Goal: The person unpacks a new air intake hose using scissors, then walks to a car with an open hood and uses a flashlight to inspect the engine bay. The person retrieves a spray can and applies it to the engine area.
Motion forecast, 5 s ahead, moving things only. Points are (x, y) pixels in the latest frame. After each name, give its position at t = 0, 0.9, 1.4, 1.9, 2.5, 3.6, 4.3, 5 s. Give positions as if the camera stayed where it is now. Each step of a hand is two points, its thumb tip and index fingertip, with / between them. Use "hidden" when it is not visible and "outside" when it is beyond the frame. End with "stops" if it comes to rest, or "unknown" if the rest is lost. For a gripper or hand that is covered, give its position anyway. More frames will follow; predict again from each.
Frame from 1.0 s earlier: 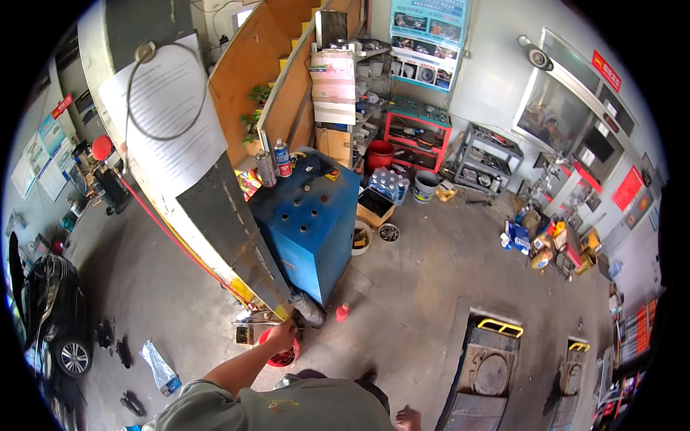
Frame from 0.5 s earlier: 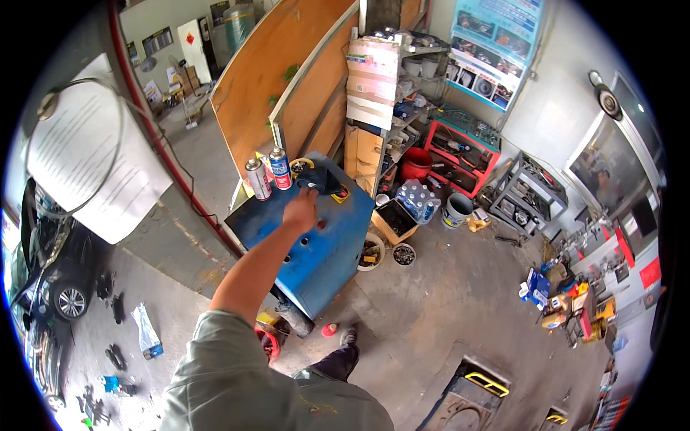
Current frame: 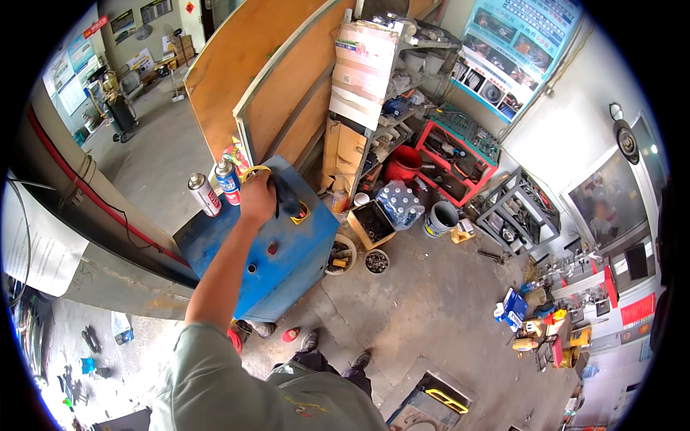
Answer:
white and red spray can: (205, 195) (205, 195) (186, 198) (274, 328) outside outside (102, 394) hidden
dark blue cloth: (284, 195) (402, 327) (398, 327) (395, 327) (343, 389) outside (104, 396) hidden
left hand: (267, 184)/(268, 177) (251, 251)/(240, 249) (200, 191)/(180, 193) (280, 312)/(263, 306) (271, 425)/(256, 414) outside (107, 388)/(113, 399) (65, 306)/(70, 320)
right hand: (379, 422)/(381, 422) (406, 305)/(397, 306) (425, 350)/(424, 357) (405, 313)/(404, 317) (344, 366)/(345, 367) (157, 364)/(158, 358) (117, 306)/(122, 306) (72, 228)/(75, 227)

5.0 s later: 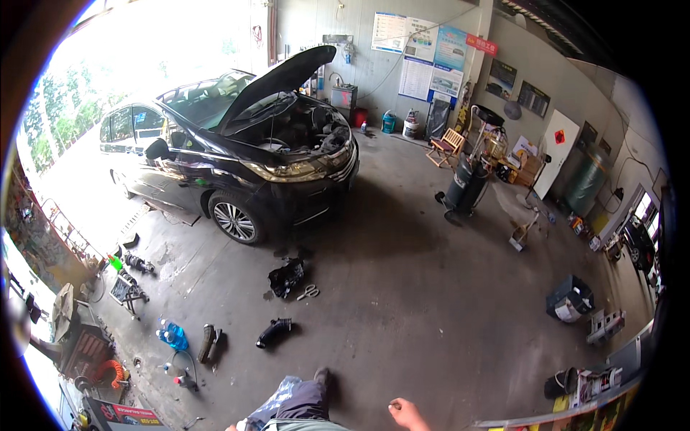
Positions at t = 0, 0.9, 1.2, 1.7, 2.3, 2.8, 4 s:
white and red spray can: hidden (378, 179) (387, 157) (381, 128) (363, 112) (339, 106) (304, 103)
dark blue cloth: hidden (387, 176) (394, 162) (398, 140) (368, 112) (345, 105) (311, 102)
left hand: outside/(240, 427) (384, 174)/(381, 176) (392, 153)/(390, 156) (385, 124)/(381, 126) (362, 107)/(356, 112) (292, 111)/(289, 111) (285, 112)/(283, 111)
right hand: (390, 407)/(392, 404) (405, 207)/(403, 209) (393, 160)/(389, 162) (402, 135)/(398, 136) (370, 113)/(363, 115) (344, 106)/(340, 108) (310, 104)/(306, 104)

